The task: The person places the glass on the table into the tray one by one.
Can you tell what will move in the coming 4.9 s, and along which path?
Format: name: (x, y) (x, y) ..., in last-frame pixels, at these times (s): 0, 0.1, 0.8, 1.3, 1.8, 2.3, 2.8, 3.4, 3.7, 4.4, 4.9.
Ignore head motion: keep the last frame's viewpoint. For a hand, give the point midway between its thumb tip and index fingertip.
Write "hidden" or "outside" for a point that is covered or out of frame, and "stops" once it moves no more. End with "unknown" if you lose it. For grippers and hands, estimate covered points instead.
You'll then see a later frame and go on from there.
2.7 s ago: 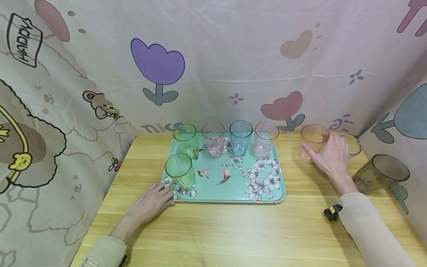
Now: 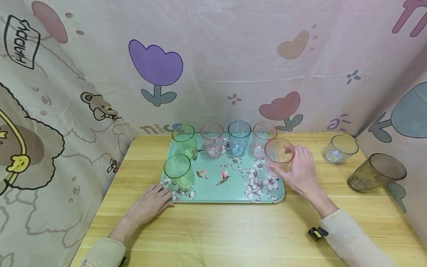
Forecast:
pink translucent glass: (278, 157) (275, 159) (255, 161) (237, 165) (224, 166) (216, 168) (212, 169) stops
right hand: (276, 158) (273, 158) (252, 160) (233, 165) (219, 167) (212, 167) (208, 169) (207, 169) (208, 166) (224, 166) (243, 166)

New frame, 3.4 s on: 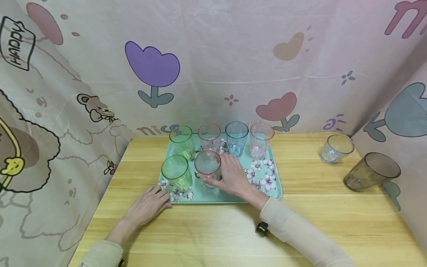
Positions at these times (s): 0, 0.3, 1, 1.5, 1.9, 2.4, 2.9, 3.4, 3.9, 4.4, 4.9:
right hand: (205, 169) (206, 167) (221, 166) (240, 167) (262, 166) (300, 166) (337, 168) (375, 167) (390, 173) (386, 176) (382, 179)

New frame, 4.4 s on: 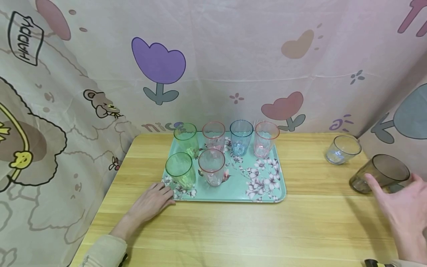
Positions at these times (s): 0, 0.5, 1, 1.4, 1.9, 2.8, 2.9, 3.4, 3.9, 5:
dark smoky translucent glass: (379, 174) (379, 174) (379, 174) (377, 173) (373, 173) (355, 168) (352, 167) (336, 165) (318, 166) (276, 165)
right hand: (394, 178) (390, 182) (388, 182) (383, 182) (375, 184) (357, 180) (354, 179) (339, 172) (321, 170) (279, 168)

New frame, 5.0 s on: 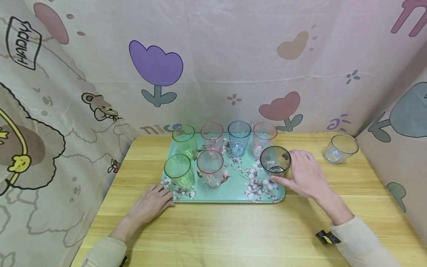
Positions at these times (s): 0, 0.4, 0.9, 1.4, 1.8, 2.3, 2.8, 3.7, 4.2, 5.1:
dark smoky translucent glass: (274, 165) (266, 164) (256, 163) (247, 166) (243, 167) stops
right hand: (277, 168) (266, 167) (254, 165) (245, 165) (243, 164) (242, 165) (242, 166) (264, 165) (292, 158) (337, 146)

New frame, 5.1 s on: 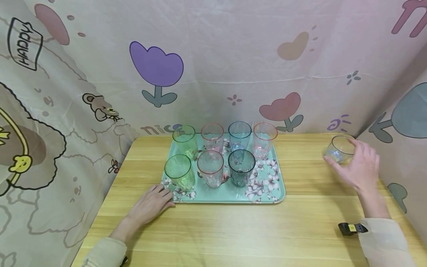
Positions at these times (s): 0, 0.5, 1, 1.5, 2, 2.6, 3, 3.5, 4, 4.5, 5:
short pale blue glass: (340, 150) (340, 150) (341, 149) (341, 149) (340, 149) (339, 149) (337, 151) (335, 151) (332, 151) (329, 152) (323, 153)
right hand: (337, 146) (346, 146) (349, 148) (348, 153) (345, 155) (342, 155) (341, 155) (338, 156) (336, 158) (333, 156) (327, 158)

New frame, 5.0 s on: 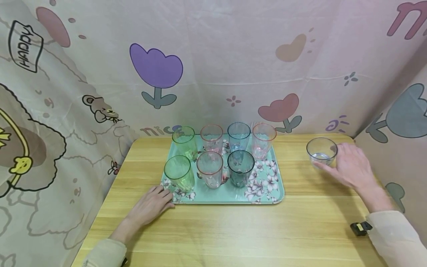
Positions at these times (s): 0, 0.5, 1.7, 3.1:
short pale blue glass: (321, 153) (312, 155) (286, 164) hidden
right hand: (325, 158) (316, 162) (286, 169) unknown

